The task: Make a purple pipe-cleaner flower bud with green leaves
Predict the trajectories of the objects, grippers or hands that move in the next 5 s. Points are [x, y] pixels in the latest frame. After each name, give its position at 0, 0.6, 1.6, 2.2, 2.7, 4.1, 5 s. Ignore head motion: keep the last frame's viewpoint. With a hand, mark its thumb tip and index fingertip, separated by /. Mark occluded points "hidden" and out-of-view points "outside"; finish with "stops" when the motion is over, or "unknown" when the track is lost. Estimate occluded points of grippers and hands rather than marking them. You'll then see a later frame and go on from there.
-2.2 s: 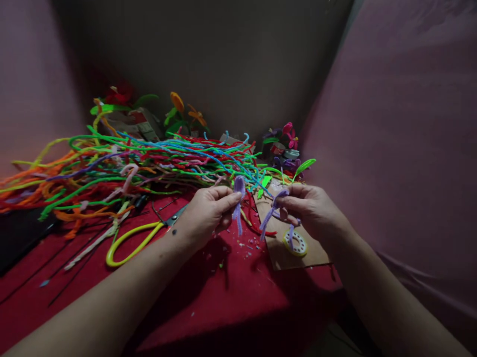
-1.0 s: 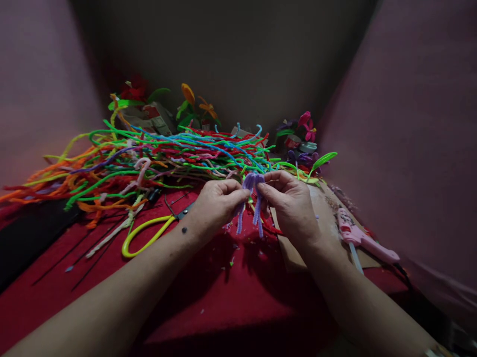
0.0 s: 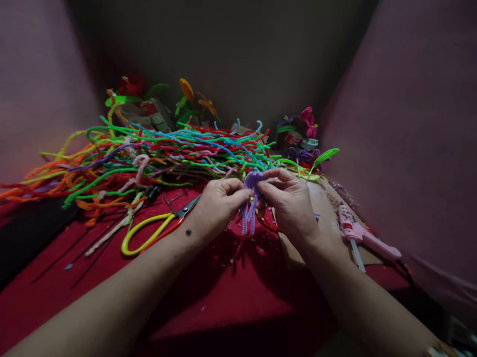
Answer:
purple pipe-cleaner petal: [248, 194] [248, 193] [251, 189] [249, 196] [248, 198] [261, 181] [262, 183]
purple pipe-cleaner petal: [255, 194] [254, 190] [256, 188] [254, 194] [253, 196] [263, 177] [264, 179]
left hand: [254, 193]/[247, 207] [255, 191]/[249, 204] [253, 190]/[248, 196] [251, 187]/[252, 173] [246, 184]/[250, 187] [247, 183]/[245, 173] [251, 186]/[253, 182]
right hand: [258, 183]/[262, 182] [259, 183]/[260, 180] [251, 195]/[246, 200] [251, 206]/[246, 213] [249, 208]/[249, 209] [275, 191]/[274, 189] [275, 194]/[274, 194]

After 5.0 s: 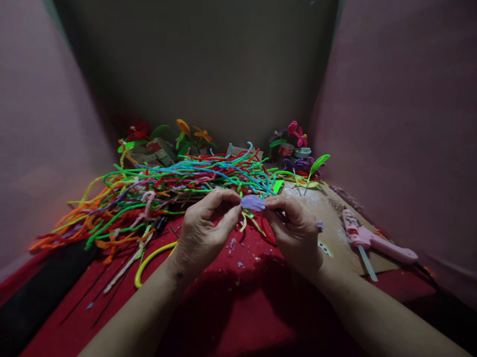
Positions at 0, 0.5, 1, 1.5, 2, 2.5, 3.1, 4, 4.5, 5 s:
left hand: [241, 209]/[243, 205] [239, 205]/[241, 209] [239, 204]/[239, 207] [240, 204]/[239, 204] [239, 204]/[240, 205] [239, 205]/[239, 206] [240, 205]/[238, 207] [240, 205]/[238, 208] [233, 197]/[230, 197] [251, 210]/[250, 216]
right hand: [268, 212]/[265, 212] [266, 214]/[263, 214] [266, 214]/[262, 218] [266, 215]/[260, 219] [265, 215]/[263, 216] [263, 214]/[259, 214] [263, 213]/[264, 207] [261, 216]/[258, 218] [261, 210]/[266, 206] [258, 218]/[258, 209]

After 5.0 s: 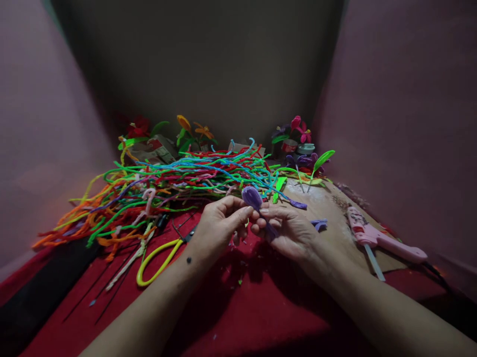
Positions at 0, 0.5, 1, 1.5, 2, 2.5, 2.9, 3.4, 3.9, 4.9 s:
purple pipe-cleaner petal: [253, 203] [247, 205] [249, 206] [247, 206] [255, 227] [255, 232] [261, 237] [253, 239] [243, 242] [243, 242]
purple pipe-cleaner petal: [257, 200] [251, 202] [253, 204] [252, 204] [258, 224] [258, 229] [263, 233] [255, 235] [245, 238] [245, 238]
purple pipe-cleaner petal: [320, 225] [320, 225] [320, 225] [320, 225] [320, 225] [320, 225] [323, 232] [316, 237] [324, 231] [314, 231]
purple pipe-cleaner petal: hidden [308, 222] [308, 222] [308, 222] [308, 222] [308, 222] [308, 222] [294, 214] [312, 218] [323, 228]
left hand: [254, 208]/[253, 214] [255, 211]/[255, 213] [255, 216]/[258, 215] [253, 216]/[251, 215] [244, 228]/[244, 234] [242, 236]/[242, 235] [256, 226]/[249, 228] [291, 227]/[286, 227] [297, 234]/[297, 237] [292, 223]/[286, 227]
right hand: [261, 216]/[261, 207] [255, 220]/[255, 206] [251, 224]/[255, 218] [253, 220]/[252, 218] [328, 204]/[326, 199] [330, 218]/[312, 212] [324, 217]/[309, 216] [313, 222]/[293, 217] [317, 217]/[313, 211] [375, 240]/[360, 210]

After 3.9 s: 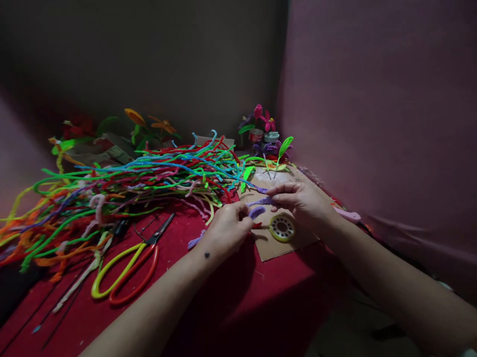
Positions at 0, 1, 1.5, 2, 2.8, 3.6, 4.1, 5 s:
purple pipe-cleaner petal: [254, 213] [237, 214] [235, 214] [227, 207] [159, 201] [162, 203] stops
purple pipe-cleaner petal: [262, 202] [274, 210] [274, 210] [274, 210] hidden hidden hidden hidden
pink hot glue gun: [346, 213] [346, 213] [319, 206] [292, 205] [146, 198] hidden hidden hidden
left hand: [256, 219]/[256, 222] [248, 210]/[242, 215] [245, 209]/[240, 212] [238, 201]/[234, 202] [198, 194]/[193, 202] [200, 197]/[195, 202] stops
right hand: [271, 201]/[269, 196] [325, 213]/[314, 190] [328, 215]/[323, 193] unknown

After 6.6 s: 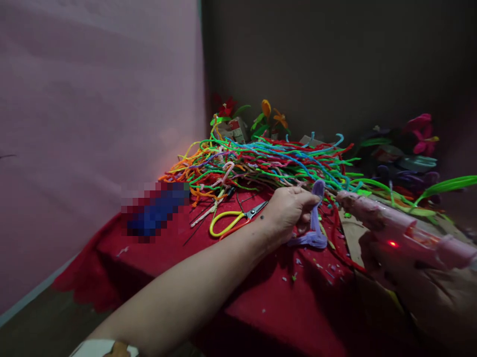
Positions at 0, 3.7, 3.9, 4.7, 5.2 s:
left hand: [322, 200]/[309, 204] [326, 196]/[318, 198] [326, 195]/[319, 197] stops
right hand: [365, 235]/[356, 201] [370, 240]/[356, 205] [371, 243]/[357, 207] [372, 245]/[353, 209] [370, 247]/[353, 213]

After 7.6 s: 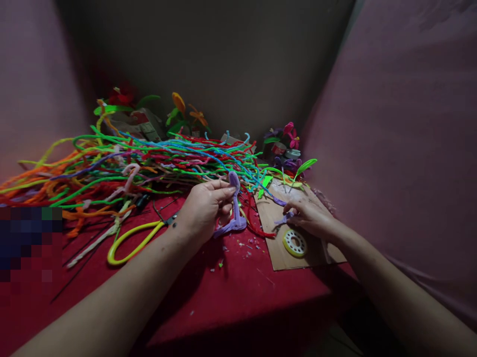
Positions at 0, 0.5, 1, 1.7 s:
purple pipe-cleaner petal: [236, 191] [237, 194] [244, 210] [245, 212]
purple pipe-cleaner petal: [286, 217] [283, 207] [260, 210] [255, 211]
left hand: [240, 193]/[236, 190] [242, 193]/[235, 193] [252, 201]/[243, 210] [252, 204]/[244, 214]
right hand: [289, 217]/[284, 214] [287, 202]/[286, 194] [260, 197]/[264, 184] [256, 197]/[265, 188]

